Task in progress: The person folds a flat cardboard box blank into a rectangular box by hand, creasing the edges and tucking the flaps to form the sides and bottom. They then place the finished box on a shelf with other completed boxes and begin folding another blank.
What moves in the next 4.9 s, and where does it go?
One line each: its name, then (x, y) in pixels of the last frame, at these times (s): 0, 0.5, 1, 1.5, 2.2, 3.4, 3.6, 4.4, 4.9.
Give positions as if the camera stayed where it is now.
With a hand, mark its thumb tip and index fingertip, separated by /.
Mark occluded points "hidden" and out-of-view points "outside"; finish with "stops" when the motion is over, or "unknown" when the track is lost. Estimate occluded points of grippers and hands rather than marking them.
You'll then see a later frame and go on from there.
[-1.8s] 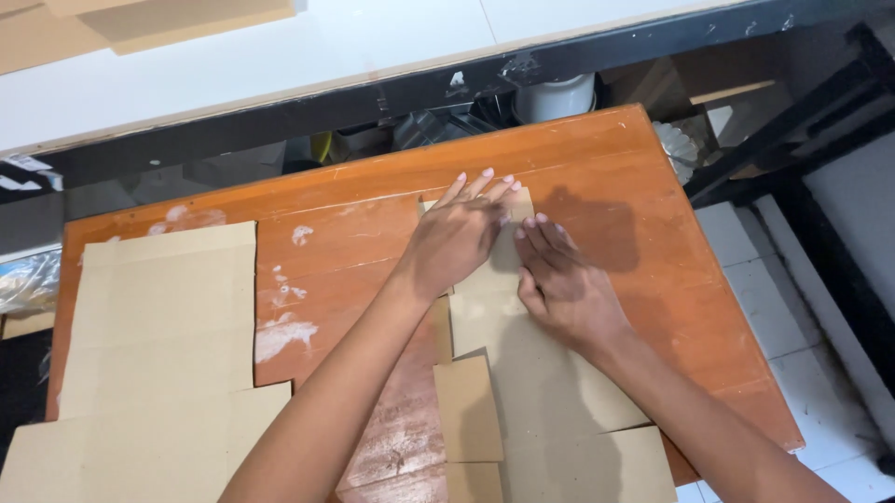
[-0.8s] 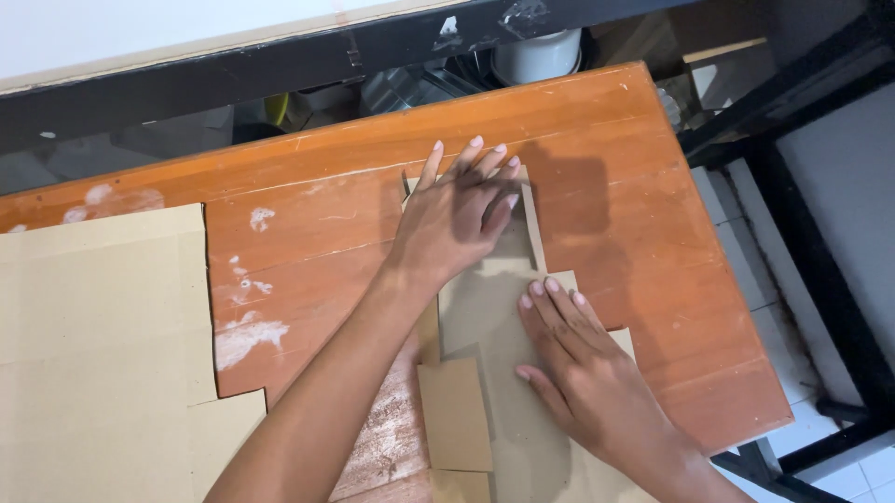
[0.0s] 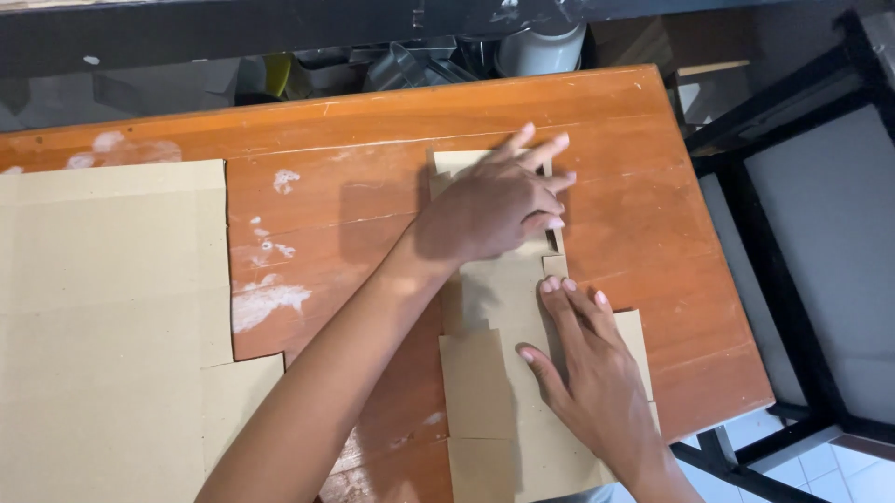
brown cardboard box blank: (515, 321) (519, 319) (514, 318) (517, 322) (542, 348) (488, 364) (495, 360) (493, 370) (479, 384)
left hand: (564, 218)/(555, 236) (567, 275)/(582, 206) (576, 288)/(602, 229) (574, 305)/(606, 249) (577, 470)/(456, 354) (380, 386)/(359, 336) (363, 403)/(386, 350) (356, 434)/(390, 370) (370, 399)/(382, 375)
right hand: (523, 350)/(546, 285) (602, 372)/(647, 306) (535, 419)/(541, 351) (623, 459)/(674, 401) (608, 469)/(593, 451) (426, 336)/(392, 321) (441, 319)/(408, 323) (468, 309)/(413, 341) (447, 346)/(414, 354)

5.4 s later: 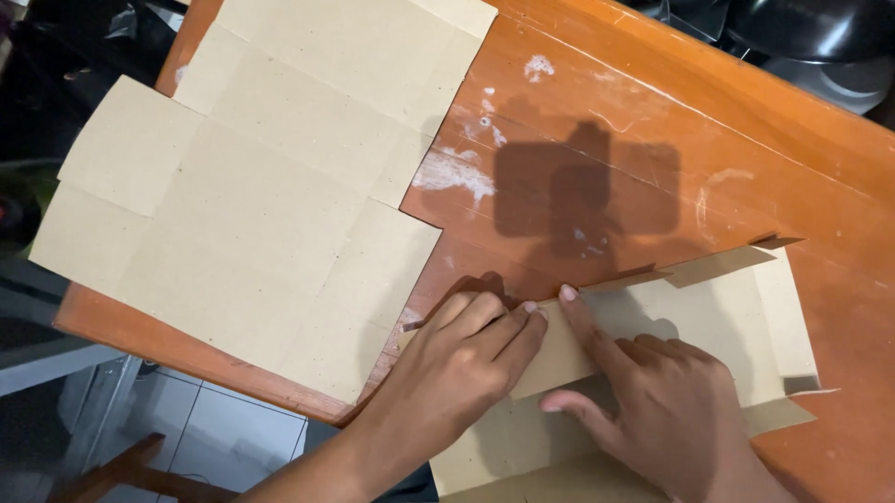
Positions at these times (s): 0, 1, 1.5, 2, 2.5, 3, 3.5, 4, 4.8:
brown cardboard box blank: (622, 374) (632, 366) (637, 368) (637, 377) (634, 389) (631, 395) (643, 410) (623, 402) (634, 392)
left hand: (508, 334)/(537, 313) (498, 378)/(510, 312) (513, 382)/(518, 330) (562, 429)/(523, 332) (570, 424)/(537, 323) (581, 411)/(559, 307) (529, 492)/(496, 310) (414, 374)/(449, 324) (436, 377)/(476, 357)
right hand: (540, 398)/(571, 292) (588, 372)/(575, 301) (549, 398)/(546, 322) (548, 427)/(537, 333) (563, 423)/(546, 328) (573, 392)/(563, 313) (547, 395)/(564, 311) (511, 421)/(510, 335) (515, 417)/(513, 335)

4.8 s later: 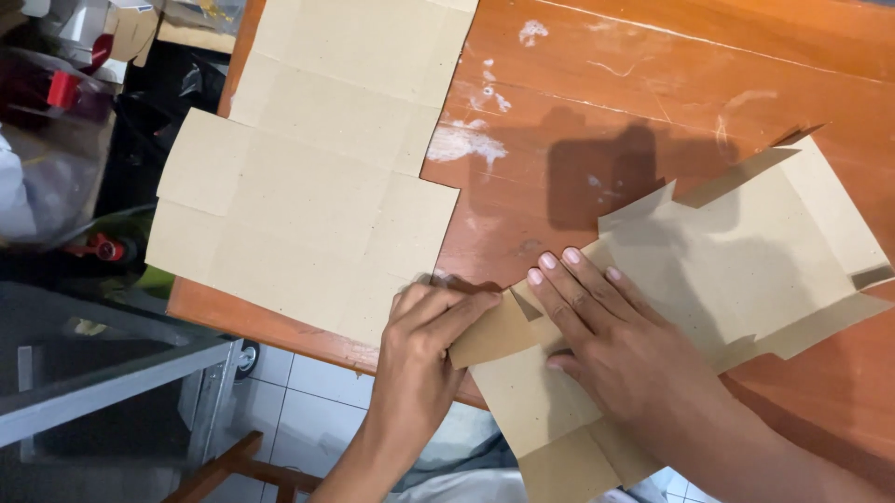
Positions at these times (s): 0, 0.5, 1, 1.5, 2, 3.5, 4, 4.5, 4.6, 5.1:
brown cardboard box blank: (657, 314) (653, 311) (643, 319) (640, 317) (659, 336) (700, 270) (678, 218) (666, 226) (665, 226) (667, 215)
left hand: (466, 320)/(498, 296) (487, 340)/(505, 302) (494, 377)/(480, 315) (494, 378)/(482, 310) (525, 404)/(491, 310) (618, 401)/(573, 280) (579, 288)/(578, 250) (540, 337)/(609, 290) (553, 342)/(598, 286) (568, 340)/(610, 288)
right hand: (550, 358)/(534, 278) (548, 369)/(526, 282) (542, 374)/(510, 296) (501, 388)/(499, 297) (557, 456)/(533, 343) (781, 408)/(793, 471) (722, 388)/(859, 328) (737, 439)/(785, 263) (751, 433)/(769, 258) (801, 275)/(845, 247)

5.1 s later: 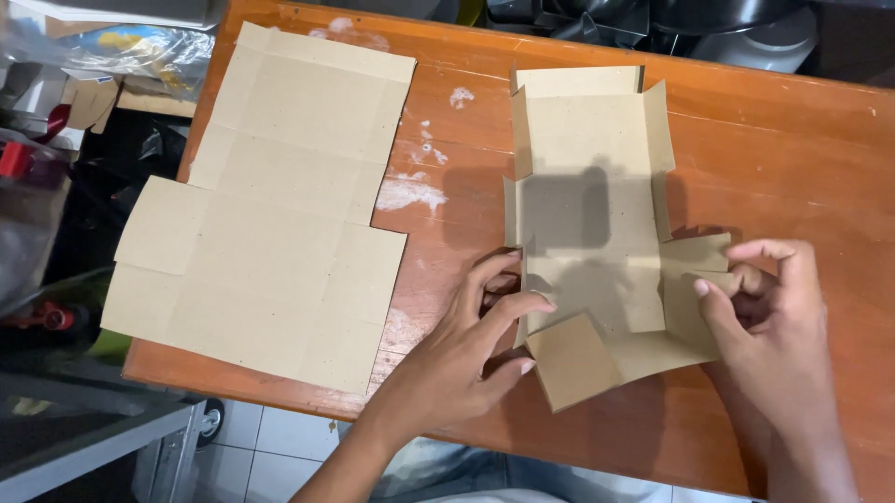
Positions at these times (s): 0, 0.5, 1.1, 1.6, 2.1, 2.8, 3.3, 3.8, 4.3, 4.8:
brown cardboard box blank: (590, 245) (603, 233) (626, 222) (614, 219) (622, 224) (626, 217) (635, 216) (624, 219) (650, 213) (622, 213)
left hand: (518, 362)/(547, 311) (562, 368)/(550, 304) (566, 270)/(537, 218) (543, 281)/(477, 172) (535, 294)/(543, 193) (539, 272)/(520, 190) (528, 258)/(523, 171) (525, 254)/(545, 206) (565, 254)/(548, 177) (551, 235)/(531, 192)
right hand: (707, 287)/(734, 261) (692, 286)/(668, 248) (717, 286)/(698, 247) (697, 312)/(703, 196) (675, 282)/(698, 195) (680, 276)/(705, 204) (676, 284)/(710, 207) (666, 288)/(700, 208) (676, 252)/(689, 208) (674, 243)/(659, 228)

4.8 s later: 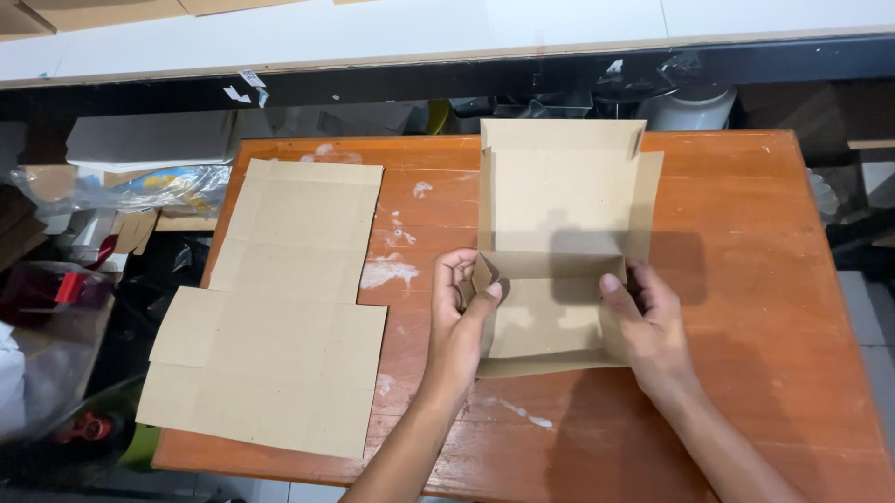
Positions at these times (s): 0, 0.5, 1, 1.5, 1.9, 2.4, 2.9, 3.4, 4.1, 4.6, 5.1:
brown cardboard box blank: (559, 263) (566, 276) (566, 303) (563, 316) (563, 319) (576, 327) (552, 344) (555, 334) (576, 332) (564, 328) (567, 319)
left hand: (496, 290)/(476, 256) (503, 303)/(498, 272) (528, 314)/(511, 261) (476, 298)/(510, 266) (486, 289)/(510, 274) (506, 386)/(500, 280) (499, 359)/(494, 280) (498, 371)/(500, 284) (493, 364)/(505, 278) (486, 364)/(503, 272) (500, 359)/(495, 274)
right hand: (616, 282)/(604, 270) (624, 271)/(610, 271) (615, 269)/(603, 242) (640, 281)/(622, 255) (642, 274)/(624, 248) (624, 288)/(619, 244) (640, 430)/(634, 305) (635, 371)/(649, 334) (662, 372)/(673, 329) (640, 367)/(655, 339) (636, 365)/(659, 333)

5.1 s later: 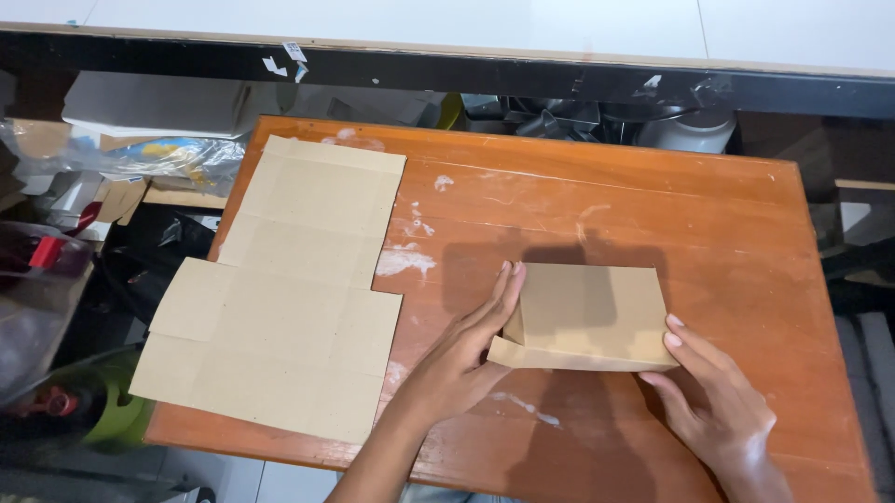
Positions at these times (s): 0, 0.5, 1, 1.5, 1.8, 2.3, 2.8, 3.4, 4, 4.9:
brown cardboard box blank: (587, 319) (581, 314) (585, 307) (585, 304) (585, 301) (585, 304) (584, 303) (580, 303) (582, 299) (569, 289)
left hand: (529, 351)/(523, 269) (520, 339)/(494, 251) (512, 345)/(504, 341) (512, 341)/(518, 332) (503, 328)/(515, 333) (509, 334)/(522, 335) (516, 340)/(528, 335) (511, 329)/(506, 349) (516, 329)/(515, 321) (512, 324)/(480, 266)
right hand: (645, 370)/(671, 339) (648, 368)/(674, 341) (636, 363)/(666, 339) (639, 359)/(668, 338) (638, 357)/(667, 334) (640, 357)/(667, 331) (639, 354)/(669, 328) (641, 352)/(667, 329) (637, 353)/(667, 328) (634, 348)/(647, 318)

